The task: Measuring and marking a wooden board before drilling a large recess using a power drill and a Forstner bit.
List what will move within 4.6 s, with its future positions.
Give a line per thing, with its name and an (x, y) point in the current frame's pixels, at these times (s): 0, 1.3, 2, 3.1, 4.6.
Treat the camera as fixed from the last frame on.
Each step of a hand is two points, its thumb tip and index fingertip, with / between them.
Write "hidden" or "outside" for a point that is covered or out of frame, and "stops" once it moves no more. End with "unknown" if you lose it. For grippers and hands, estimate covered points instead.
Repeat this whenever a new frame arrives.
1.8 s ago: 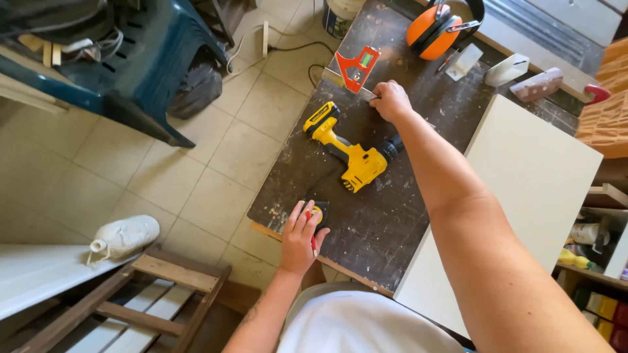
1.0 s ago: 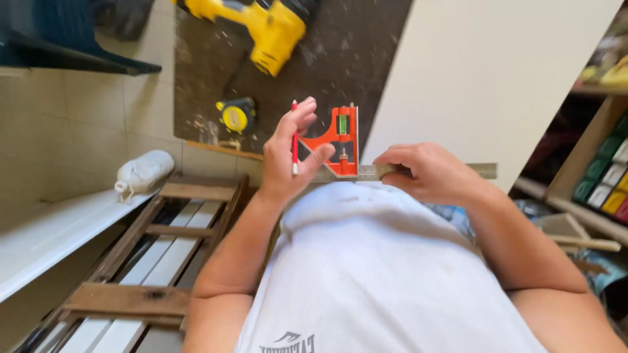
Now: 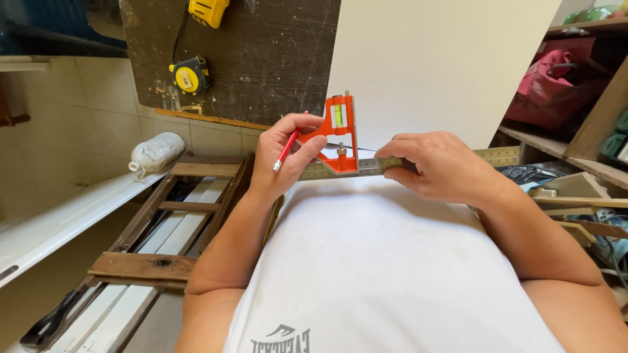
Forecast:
orange combination square with steel ruler: (347, 162) (361, 136) (364, 139) (355, 144) (352, 147)
red pencil: (287, 147) (292, 157) (292, 160) (282, 139) (279, 139)
left hand: (324, 137)/(322, 119) (336, 147)/(320, 124) (336, 151)/(320, 126) (327, 146)/(306, 110) (335, 161)/(308, 123)
right hand: (387, 171)/(383, 163) (339, 136)/(349, 128) (340, 142)/(351, 130) (374, 145)/(372, 140) (366, 153)/(368, 153)

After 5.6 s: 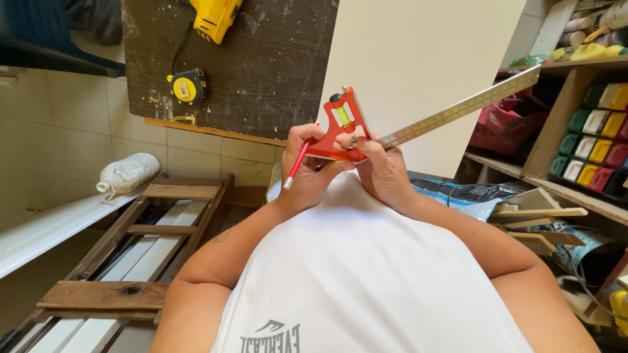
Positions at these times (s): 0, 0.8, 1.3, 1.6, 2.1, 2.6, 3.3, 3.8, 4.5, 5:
orange combination square with steel ruler: (361, 145) (360, 143) (356, 143) (337, 136) (307, 113) (311, 109) stops
red pencil: (298, 161) (292, 153) (289, 158) (276, 143) (265, 95) (280, 87) (283, 90) (260, 76) (309, 87) (313, 92)
left hand: (347, 165)/(319, 136) (345, 163)/(315, 131) (340, 163)/(313, 134) (320, 149)/(295, 123) (293, 116)/(283, 89) (297, 107)/(288, 77) (300, 107)/(294, 82) (277, 66)/(285, 53) (311, 94)/(317, 96) (318, 101)/(317, 100)
right hand: (355, 139)/(350, 140) (341, 144)/(350, 144) (341, 146)/(344, 141) (319, 137)/(323, 134) (303, 158)/(298, 129) (309, 152)/(309, 125) (302, 146)/(309, 117) (303, 139)/(311, 118) (304, 136)/(313, 116) (305, 142)/(311, 117)

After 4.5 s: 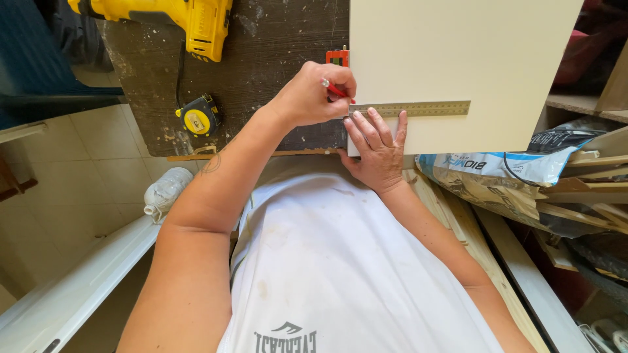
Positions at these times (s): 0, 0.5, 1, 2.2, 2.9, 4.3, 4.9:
left hand: (341, 99)/(350, 100) (349, 102)/(349, 103) stops

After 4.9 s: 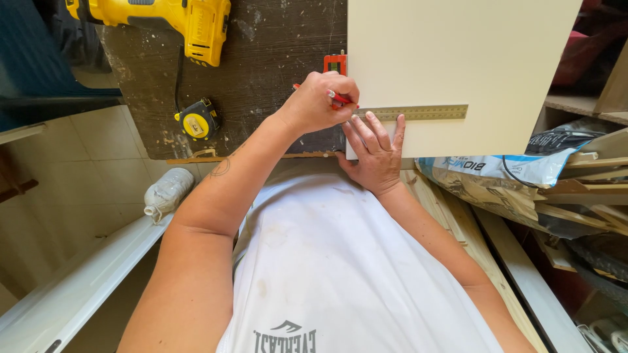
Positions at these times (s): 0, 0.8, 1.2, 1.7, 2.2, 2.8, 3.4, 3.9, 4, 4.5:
orange combination square with steel ruler: (343, 112) (344, 112) (344, 111) (344, 112) (343, 111) (343, 111) outside outside outside outside
red pencil: (341, 99) (342, 98) (342, 99) (344, 98) (343, 96) (310, 75) outside outside outside outside
left hand: (350, 105)/(352, 104) (351, 104)/(351, 104) (351, 106)/(352, 106) (352, 106)/(354, 105) (352, 105)/(355, 104) (333, 121)/(326, 65) outside outside outside outside
right hand: (340, 149)/(342, 124) (339, 150)/(342, 124) (339, 150)/(341, 124) (339, 149)/(342, 123) (340, 149)/(343, 123) (339, 151)/(347, 124) (336, 5)/outside outside outside outside

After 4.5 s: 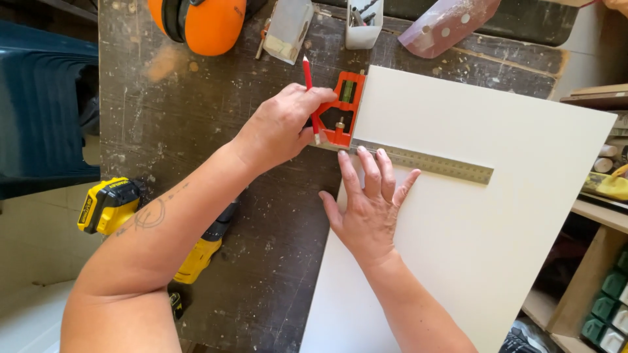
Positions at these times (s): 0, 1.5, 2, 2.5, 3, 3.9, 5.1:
red pencil: (311, 99) (316, 105) (354, 108) (358, 119) stops
left hand: (321, 131)/(334, 95) (341, 105)/(361, 80) (348, 125)/(359, 128) (355, 134)/(360, 134) (359, 131)/(366, 130) stops

